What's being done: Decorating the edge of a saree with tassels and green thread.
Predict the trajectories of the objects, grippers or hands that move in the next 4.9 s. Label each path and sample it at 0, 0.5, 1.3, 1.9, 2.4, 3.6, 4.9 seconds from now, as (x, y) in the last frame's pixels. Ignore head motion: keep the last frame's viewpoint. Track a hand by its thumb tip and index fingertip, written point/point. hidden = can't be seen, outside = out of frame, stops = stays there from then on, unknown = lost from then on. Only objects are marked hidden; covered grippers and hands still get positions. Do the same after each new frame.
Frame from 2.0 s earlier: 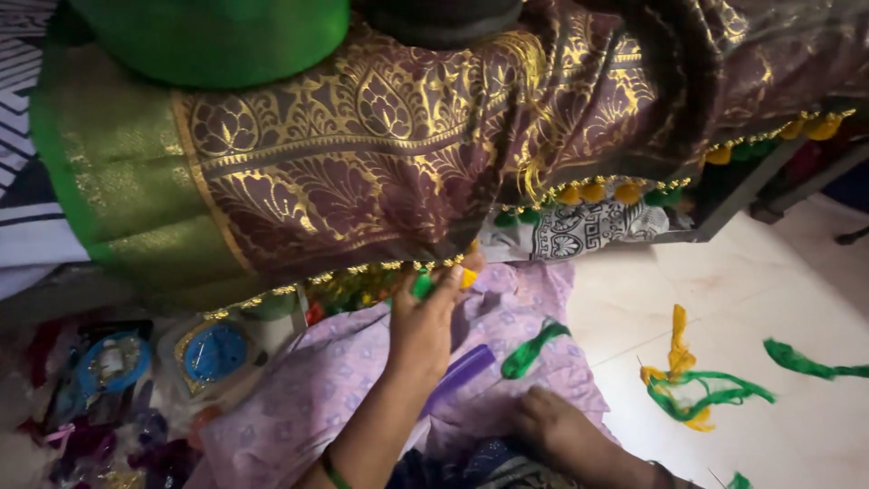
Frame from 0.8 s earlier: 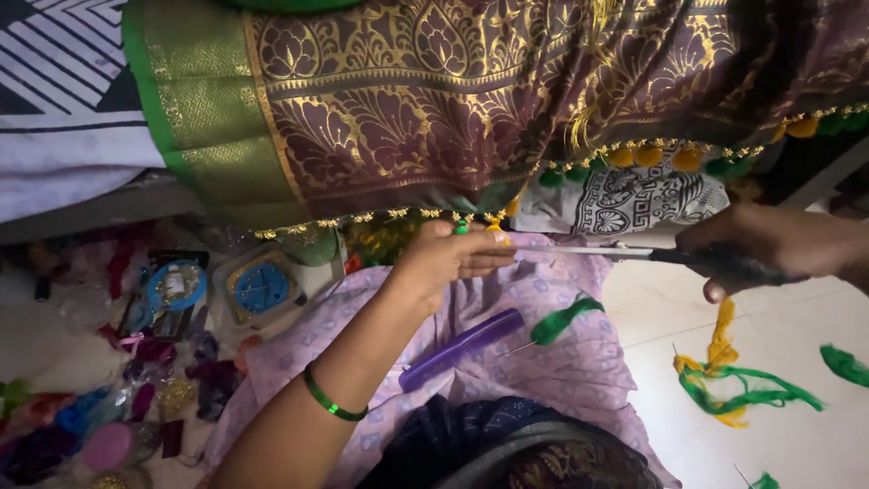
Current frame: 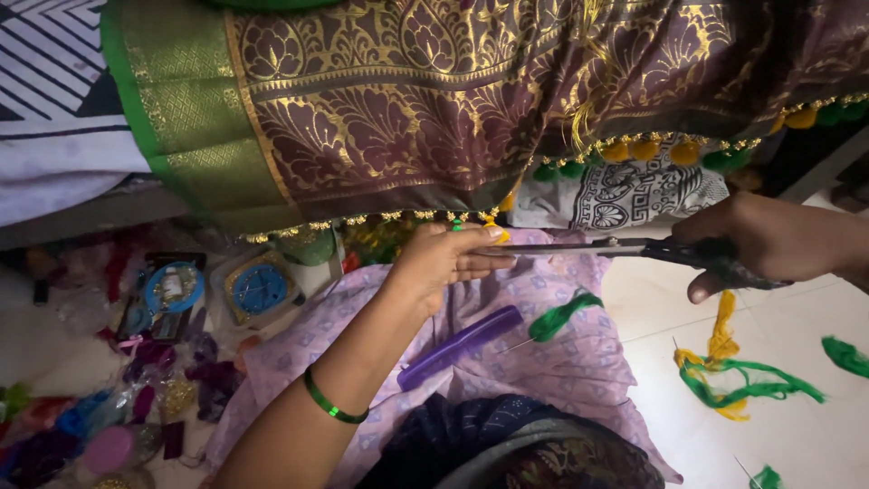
black-handled scissors: (644, 249) (639, 252) (649, 244) (645, 264) hidden (588, 416) (588, 416)
short green thread bundle with needle: (562, 315) (562, 315) (562, 315) (562, 315) (562, 315) hidden (504, 320)
left hand: (493, 233)/(498, 239) (490, 230)/(499, 236) (488, 226)/(490, 226) (488, 233)/(489, 238) (492, 263)/(491, 260) (415, 265)/(411, 262) (519, 339)/(518, 322)
right hand: (692, 298)/(699, 274) (681, 305)/(674, 275) (713, 292)/(686, 254) (691, 308)/(678, 283) (601, 430)/(575, 419) (561, 324)/(550, 314) (523, 308)/(524, 300)

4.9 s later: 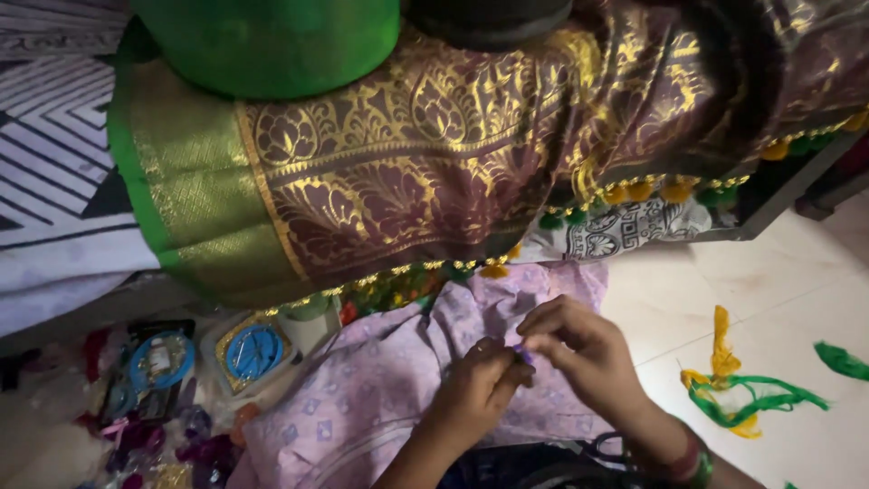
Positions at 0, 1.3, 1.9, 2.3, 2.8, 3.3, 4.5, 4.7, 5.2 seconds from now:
short green thread bundle with needle: (513, 359) (458, 318) (456, 324) (454, 330) (464, 317) (478, 258) (470, 311) (470, 326) (498, 331)
maroon and gold saree with green border: (428, 170) (453, 166) (450, 170) (450, 171) (453, 165) (445, 167) (457, 158) (459, 162) (451, 160)
left hand: (530, 378)/(527, 359) (448, 278)/(445, 263) (458, 284)/(455, 265) (463, 286)/(451, 260) (456, 266)/(478, 278) (442, 269)/(470, 268) (453, 307)/(465, 282) (450, 307)/(462, 288) (455, 293)/(450, 279)
right hand: (532, 347)/(532, 338) (476, 309)/(471, 300) (465, 289)/(471, 259) (471, 279)/(476, 262) (483, 256)/(489, 243) (618, 114)/(624, 110) (544, 308)/(539, 295) (498, 276)/(493, 260) (488, 281)/(476, 266)

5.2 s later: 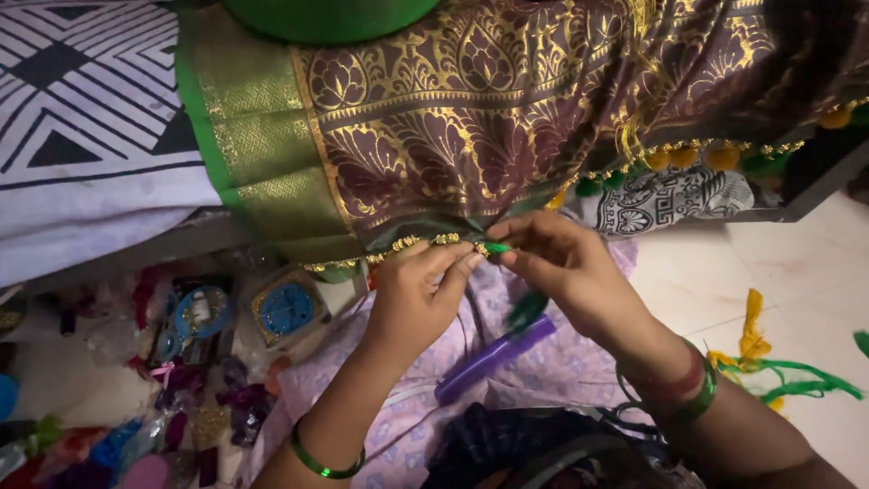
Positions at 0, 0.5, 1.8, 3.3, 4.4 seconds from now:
short green thread bundle with needle: (519, 292) (536, 266) (475, 273) (480, 294) (475, 292)
maroon and gold saree with green border: (475, 125) (481, 122) (465, 135) (464, 142) (464, 144)
left hand: (476, 258)/(471, 245) (473, 268)/(473, 256) (473, 286)/(474, 275) (471, 281)/(480, 271) (475, 269)/(476, 262)
right hand: (510, 246)/(498, 232) (501, 257)/(500, 239) (484, 280)/(487, 270) (497, 345)/(489, 323) (480, 281)/(469, 286)

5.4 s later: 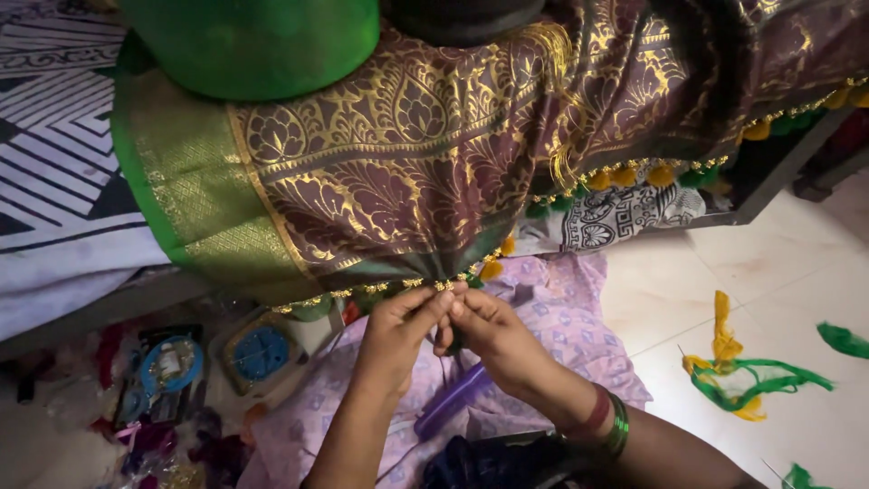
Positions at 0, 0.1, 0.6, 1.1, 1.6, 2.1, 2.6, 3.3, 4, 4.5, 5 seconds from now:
purple comb: (454, 399) (454, 399) (454, 399) (464, 399) (473, 408) (510, 293) (495, 287) (515, 302) (572, 285) (604, 279) (554, 302)
short green thread bundle with needle: (455, 337) (457, 351) (450, 312) (427, 317) (428, 324) (443, 332) (430, 319) (431, 322) (429, 313) (428, 319) (437, 322)
left hand: (446, 297)/(461, 291) (444, 297)/(461, 295) (442, 297)/(453, 294) (429, 288)/(438, 283) (428, 286)/(440, 287) (436, 286)/(449, 288) (429, 282)/(442, 285) (426, 285)/(440, 287) (422, 276)/(439, 282) (421, 286)/(434, 277) (432, 291)/(444, 281)
right hand: (459, 304)/(445, 319) (455, 305)/(444, 316) (458, 323)/(454, 331) (476, 409)/(453, 394) (488, 428)/(446, 405) (512, 299)/(477, 291) (495, 301)/(476, 286) (497, 309)/(483, 309) (562, 317)/(556, 310) (572, 275)/(581, 253) (528, 289)/(538, 284)

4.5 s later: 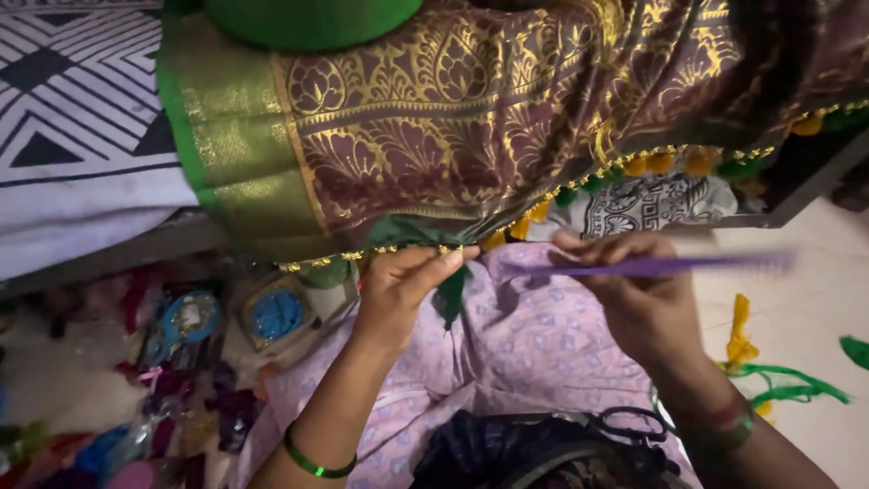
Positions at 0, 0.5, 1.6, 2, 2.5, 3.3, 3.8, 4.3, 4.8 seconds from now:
purple comb: (645, 266) (587, 285) (486, 389) stops
short green thread bundle with needle: (451, 292) (459, 296) (470, 313) (466, 286) (471, 289) (467, 287) (485, 315) (472, 283) (468, 289)
maroon and gold saree with green border: (455, 133) (458, 132) (467, 137) (459, 138) (466, 145) (470, 143) (458, 150) stops
left hand: (448, 258)/(461, 250) (458, 264)/(470, 256) (459, 281)/(454, 271) (467, 272)/(476, 269) (465, 276)/(453, 262) (468, 289)/(462, 278) (477, 283)/(489, 279) (470, 272)/(473, 268) (475, 272)/(484, 273)
right hand: (606, 261)/(619, 239) (557, 272)/(569, 267) (464, 267)/(461, 280) (473, 279)/(466, 283) (480, 274)/(472, 286) (470, 274)/(460, 284) (492, 295)/(480, 303) (638, 139)/(647, 125) (504, 303)/(494, 294)

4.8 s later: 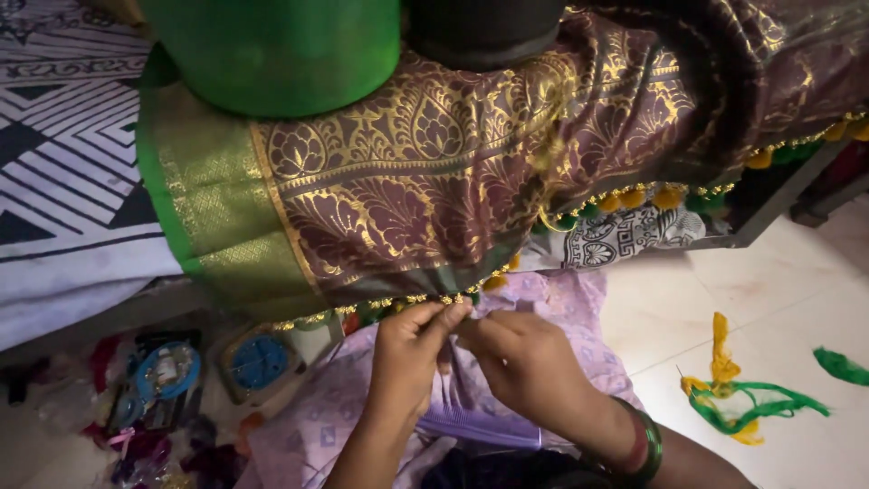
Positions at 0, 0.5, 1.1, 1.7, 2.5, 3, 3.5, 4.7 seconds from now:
short green thread bundle with needle: (451, 326) (447, 332) (442, 354) (443, 315) (445, 352) (440, 353) (435, 353) (438, 344)
maroon and gold saree with green border: (432, 187) (418, 183) (436, 174) (437, 173) (441, 177) (447, 157) (464, 166) (450, 165)
left hand: (456, 310)/(466, 310) (436, 301)/(448, 297) (440, 311)/(450, 303) (432, 297)/(446, 294) (456, 320)/(461, 319) (419, 301)/(417, 293) (446, 311)/(446, 305) (439, 312)/(440, 303)
right hand: (487, 340)/(477, 333) (630, 316)/(616, 322) (458, 373)/(421, 336) (525, 338)/(515, 294) (460, 296)/(447, 288) (410, 296)/(390, 289) (451, 309)/(449, 293) (462, 309)/(451, 291)

